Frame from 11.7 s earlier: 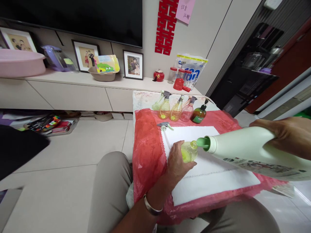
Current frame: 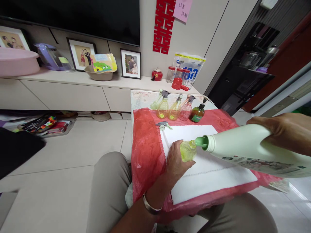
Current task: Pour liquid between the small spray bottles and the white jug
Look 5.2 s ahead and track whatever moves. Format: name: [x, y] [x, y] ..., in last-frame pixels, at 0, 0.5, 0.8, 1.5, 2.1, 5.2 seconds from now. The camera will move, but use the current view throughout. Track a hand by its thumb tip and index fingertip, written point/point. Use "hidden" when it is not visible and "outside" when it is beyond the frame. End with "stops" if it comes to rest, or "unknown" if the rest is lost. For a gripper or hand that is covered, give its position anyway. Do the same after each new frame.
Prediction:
white detergent jug with green spout: [253, 149] [253, 149] [253, 149] [253, 150] [249, 138] [198, 120]
grey trigger spray head: [163, 124] [163, 124] [163, 124] [163, 124] [163, 124] [221, 109]
right hand: [270, 143]/[253, 136] [271, 143]/[254, 135] [270, 141]/[256, 133] [268, 141]/[250, 133] [267, 132]/[258, 123] [209, 138]/[207, 138]

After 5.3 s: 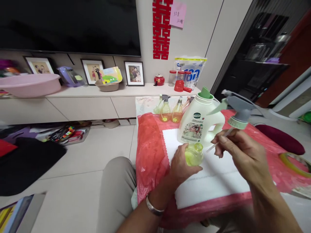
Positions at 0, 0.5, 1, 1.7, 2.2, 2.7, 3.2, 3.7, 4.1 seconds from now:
small yellow spray bottle: [194, 155] [193, 156] [192, 156] [200, 161] [199, 160] [200, 161] [200, 162] [201, 162] [196, 158]
grey trigger spray head: [239, 109] [224, 123] [204, 130] [204, 132] [198, 139] [200, 141] stops
left hand: [201, 170]/[189, 144] [202, 173]/[188, 144] [199, 169]/[186, 141] [210, 142]/[206, 133] [203, 148]/[199, 140] [200, 151]/[200, 142] [196, 150]/[199, 142] [196, 150]/[200, 143] [205, 153]/[199, 144]
right hand: [221, 139]/[219, 139] [212, 140]/[208, 145] [203, 146]/[201, 150] [204, 148]/[202, 148] [206, 148]/[200, 143] [204, 150]/[199, 144] [202, 151]/[198, 147] [203, 151]/[197, 148] [198, 152]/[198, 148]

